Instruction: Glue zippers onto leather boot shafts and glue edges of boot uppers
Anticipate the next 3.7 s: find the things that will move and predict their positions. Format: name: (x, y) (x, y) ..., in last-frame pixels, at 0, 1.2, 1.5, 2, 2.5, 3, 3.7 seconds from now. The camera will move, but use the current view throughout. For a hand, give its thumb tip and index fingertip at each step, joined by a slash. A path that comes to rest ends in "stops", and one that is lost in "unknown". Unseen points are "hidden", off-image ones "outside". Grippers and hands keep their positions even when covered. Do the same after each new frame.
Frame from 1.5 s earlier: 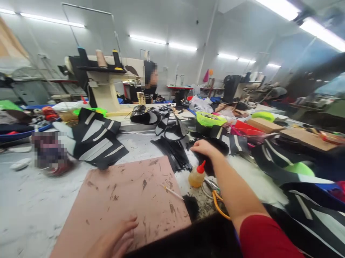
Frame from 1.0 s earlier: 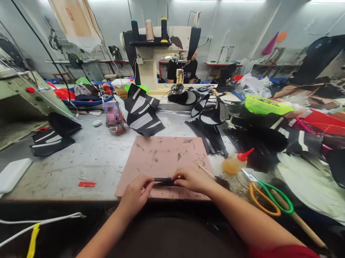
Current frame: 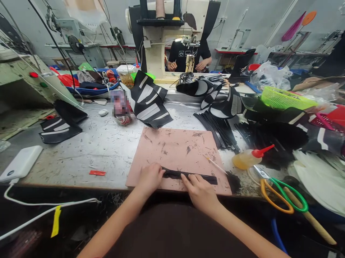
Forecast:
thin pale glue brush: (216, 165) (219, 141) (220, 136) hidden hidden hidden hidden
left hand: (163, 169)/(162, 175) (155, 160)/(152, 159) (167, 147)/(165, 146) (168, 150)/(166, 151) (174, 153)/(171, 153) (169, 155)/(166, 155) (153, 116)/(156, 116)
right hand: (191, 184)/(182, 175) (226, 138)/(223, 137) (223, 141)/(219, 139) (237, 156)/(235, 158) (242, 170)/(234, 165) (240, 174)/(229, 169) (238, 171)/(236, 169)

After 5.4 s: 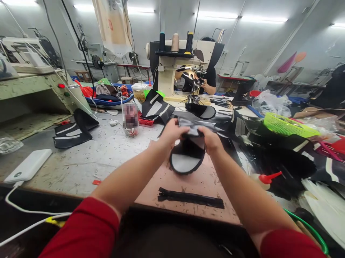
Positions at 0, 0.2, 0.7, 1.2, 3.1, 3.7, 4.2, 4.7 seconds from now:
black leather boot upper with buckle: (189, 140) (207, 115) (182, 164) (182, 167) (186, 167) (186, 168) (187, 164) (187, 163)
left hand: (189, 129)/(184, 122) (185, 114)/(179, 107) (160, 177)/(160, 170) (160, 207)/(165, 202) (170, 202)/(174, 194) (179, 207)/(182, 199) (181, 207)/(184, 202) (190, 206)/(192, 203)

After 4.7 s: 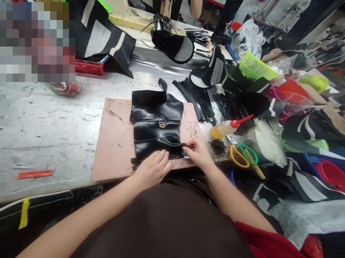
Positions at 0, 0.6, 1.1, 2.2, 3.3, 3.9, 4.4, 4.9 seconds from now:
black zipper: (170, 156) (170, 156) (170, 156) (183, 152) (137, 159) (137, 159) (141, 159) (144, 160)
scissors with green and yellow handles: (241, 151) (241, 151) (241, 151) (210, 192) (228, 162) (234, 147) (230, 146) (230, 146)
left hand: (165, 168)/(166, 163) (175, 169)/(176, 161) (179, 168)/(184, 154) (176, 166)/(183, 154) (174, 162)/(181, 153) (179, 160)/(182, 149) (183, 156)/(183, 152) (188, 158)/(187, 160)
right hand: (183, 147)/(187, 148) (185, 149)/(188, 144) (188, 151)/(189, 150) (204, 187)/(198, 181) (229, 160)/(230, 153) (242, 149)/(244, 143) (187, 154)/(186, 156) (189, 159)/(189, 161)

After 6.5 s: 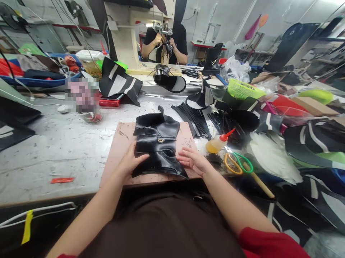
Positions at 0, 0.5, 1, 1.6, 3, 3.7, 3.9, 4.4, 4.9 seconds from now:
black zipper: (156, 171) (158, 163) (161, 151) (151, 145) (151, 142) hidden hidden hidden hidden
black leather boot upper with buckle: (157, 143) (154, 148) (173, 152) (157, 142) (155, 137) (158, 167) (163, 165) (164, 173) (157, 167)
left hand: (148, 154)/(141, 140) (141, 168)/(137, 144) (139, 146)/(139, 143) (133, 145)/(132, 144) (130, 145)/(129, 143) (135, 164)/(136, 161) (134, 163)/(136, 160) (134, 165)/(137, 162) (139, 162)/(142, 159)
right hand: (181, 150)/(182, 149) (174, 156)/(169, 148) (178, 167)/(171, 159) (174, 150)/(163, 146) (171, 154)/(170, 152) (181, 179)/(178, 175) (185, 193)/(175, 178) (191, 171)/(189, 179) (187, 171)/(171, 159)

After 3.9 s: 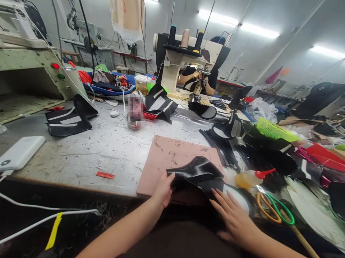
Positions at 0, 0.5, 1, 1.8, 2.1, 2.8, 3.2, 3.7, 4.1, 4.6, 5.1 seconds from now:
black zipper: hidden hidden hidden (194, 173) (202, 177) (196, 180) (191, 189) (190, 195) (193, 196) (187, 194) (186, 194)
black leather boot upper with buckle: (201, 183) (204, 191) (196, 182) (202, 184) (205, 185) (203, 176) (205, 179) (204, 183) stops
left hand: (176, 172)/(175, 170) (178, 174)/(178, 172) (181, 173)/(180, 171) (178, 167)/(177, 167) (187, 169)/(185, 168) (190, 174)/(186, 176) (187, 180)/(183, 183) (184, 200)/(181, 200) (186, 201)/(188, 206) (181, 205)/(178, 209) (181, 204)/(187, 201)
right hand: (219, 221)/(209, 200) (233, 196)/(227, 206) (227, 196)/(212, 179) (232, 206)/(230, 209) (227, 212)/(222, 207) (198, 193)/(195, 193) (194, 193)/(198, 196) (193, 198)/(197, 202) (196, 196)/(201, 202) (192, 199)/(195, 201) (189, 197)/(192, 198)

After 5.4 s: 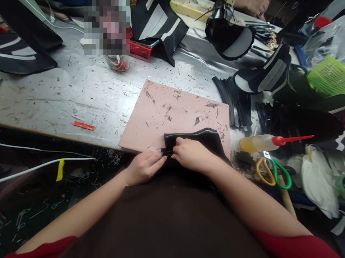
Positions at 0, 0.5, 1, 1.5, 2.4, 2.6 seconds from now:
black zipper: (169, 153) (172, 152) (172, 151) (182, 149) (185, 149) (185, 149)
left hand: (162, 161)/(167, 159) (163, 164)/(169, 163) (165, 165)/(174, 162) (167, 161)/(173, 161) (170, 158)/(183, 155) (171, 157)/(183, 152)
right hand: (172, 155)/(176, 156) (177, 157)/(182, 158) (179, 151)/(180, 155) (193, 153)/(196, 157) (189, 152)/(192, 155) (189, 152)/(192, 155)

